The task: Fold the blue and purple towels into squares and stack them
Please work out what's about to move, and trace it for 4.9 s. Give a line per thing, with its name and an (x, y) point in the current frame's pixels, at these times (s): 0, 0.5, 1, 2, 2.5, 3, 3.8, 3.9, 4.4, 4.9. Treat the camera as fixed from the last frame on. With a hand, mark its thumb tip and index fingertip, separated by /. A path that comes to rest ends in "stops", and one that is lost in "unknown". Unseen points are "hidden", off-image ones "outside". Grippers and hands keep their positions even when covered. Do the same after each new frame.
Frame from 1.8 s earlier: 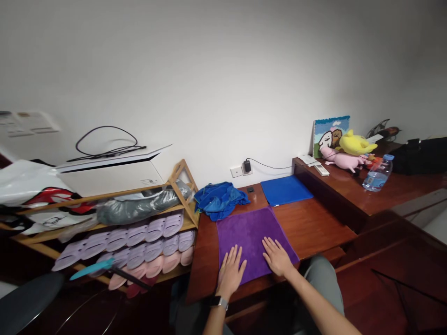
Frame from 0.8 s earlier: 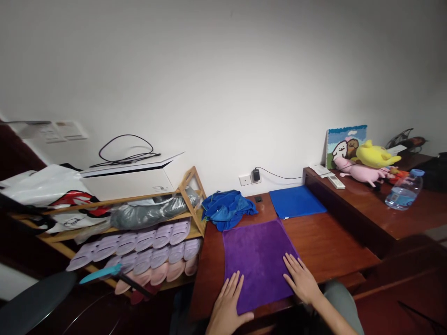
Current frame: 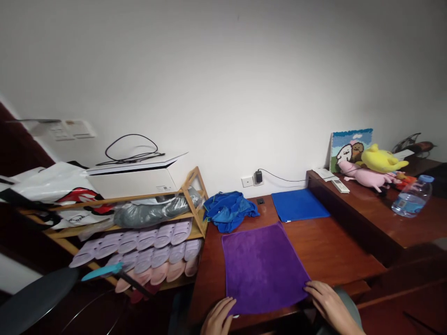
purple towel: (262, 266) (271, 270) (300, 224) (299, 208) stops
long light blue towel: (229, 209) (229, 209) (229, 209) (229, 209) (229, 209) (226, 210) (223, 206) (223, 202) (223, 197) (217, 186)
left hand: (229, 313)/(237, 301) (225, 269)/(228, 264) (263, 185)/(259, 195) (251, 253)/(254, 247) (217, 258)/(219, 252) (215, 261)/(218, 253) stops
right hand: (311, 299)/(301, 290) (333, 257)/(325, 247) (338, 185)/(335, 186) (325, 245)/(321, 239) (254, 239)/(250, 240) (222, 217)/(222, 215) (224, 183)/(223, 181) (222, 176)/(222, 175) (219, 170)/(218, 172) (220, 150)/(220, 150)

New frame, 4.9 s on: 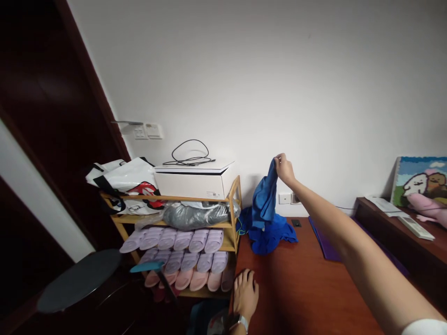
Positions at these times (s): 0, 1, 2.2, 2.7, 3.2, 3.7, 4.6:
long light blue towel: (265, 197) (323, 247) outside (323, 316) (317, 308) stops
left hand: (250, 282)/(254, 272) (285, 263)/(283, 246) (225, 289)/(226, 283) (267, 285)/(269, 275) (257, 289)/(254, 274) (277, 275)/(276, 261) (253, 266)/(249, 256)
right hand: (273, 160)/(272, 160) (330, 192)/(324, 182) outside (364, 301)/(355, 285) (369, 319)/(364, 299) (311, 278)/(307, 262) (331, 272)/(328, 258)

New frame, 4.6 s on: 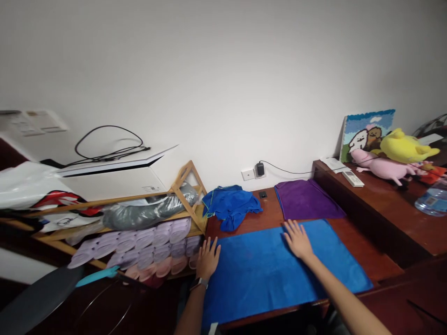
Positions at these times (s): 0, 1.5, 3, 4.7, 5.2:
long light blue towel: (274, 268) (274, 268) (274, 268) (266, 264) (265, 259)
left hand: (218, 247)/(216, 238) (259, 267)/(260, 252) (222, 249)/(219, 238) (324, 282)/(324, 271) unknown
right hand: (285, 234)/(285, 223) (270, 264)/(268, 248) (306, 231)/(308, 221) (324, 221)/(323, 217) (324, 221)/(324, 221)

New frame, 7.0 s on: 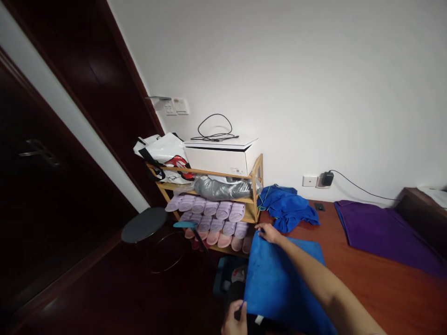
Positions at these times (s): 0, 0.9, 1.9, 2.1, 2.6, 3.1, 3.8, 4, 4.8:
long light blue towel: (283, 279) hidden hidden hidden (385, 314) (349, 291) (348, 299) (346, 296) (346, 296)
left hand: (242, 302)/(243, 303) (298, 233)/(283, 227) (317, 259)/(297, 251) (308, 269)/(290, 258) (304, 225)/(302, 223) (313, 292)/(311, 276) (320, 301)/(315, 281) (331, 282)/(330, 267) (307, 252)/(305, 239)
right hand: (258, 235)/(254, 231) (445, 254)/(416, 237) outside outside (368, 241)/(359, 234) (346, 285)/(338, 267) (346, 278)/(343, 260) (342, 282)/(343, 265) (343, 265)/(343, 252)

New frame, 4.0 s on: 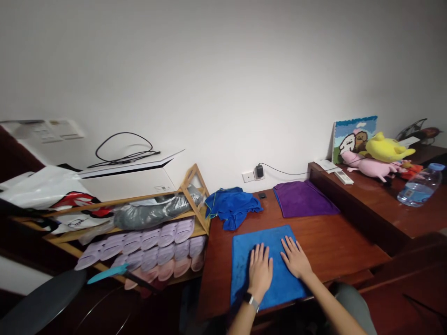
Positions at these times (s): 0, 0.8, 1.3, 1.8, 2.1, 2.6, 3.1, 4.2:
left hand: (271, 258)/(270, 246) (255, 242)/(253, 231) (266, 241)/(264, 232) (246, 242)/(244, 232) (260, 251)/(260, 238) (253, 273)/(249, 258) (282, 265)/(279, 250) (280, 257)/(277, 244)
right hand: (281, 253)/(282, 239) (280, 239)/(281, 229) (279, 238)/(280, 227) (279, 235)/(281, 225) (282, 240)/(282, 229) (287, 262)/(286, 247) (282, 260)/(280, 247) (284, 258)/(283, 245)

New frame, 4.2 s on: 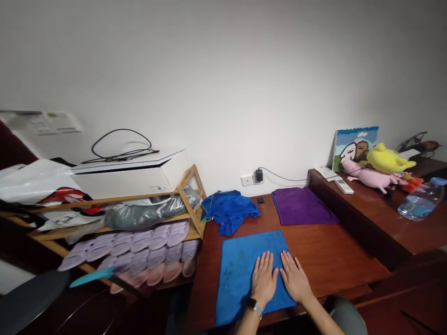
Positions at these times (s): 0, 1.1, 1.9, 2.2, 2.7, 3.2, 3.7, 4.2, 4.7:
left hand: (276, 267)/(274, 252) (231, 251)/(230, 240) (229, 271)/(226, 257) (264, 261)/(263, 246) (235, 265)/(233, 252) (273, 246)/(272, 236) (231, 251)/(228, 240) (232, 251)/(229, 239) (273, 243)/(271, 233)
right hand: (280, 268)/(280, 253) (270, 243)/(270, 233) (274, 260)/(275, 247) (275, 260)/(275, 247) (275, 260)/(275, 247) (275, 261)/(274, 247) (275, 259)/(274, 247) (271, 240)/(272, 230) (272, 241)/(271, 230)

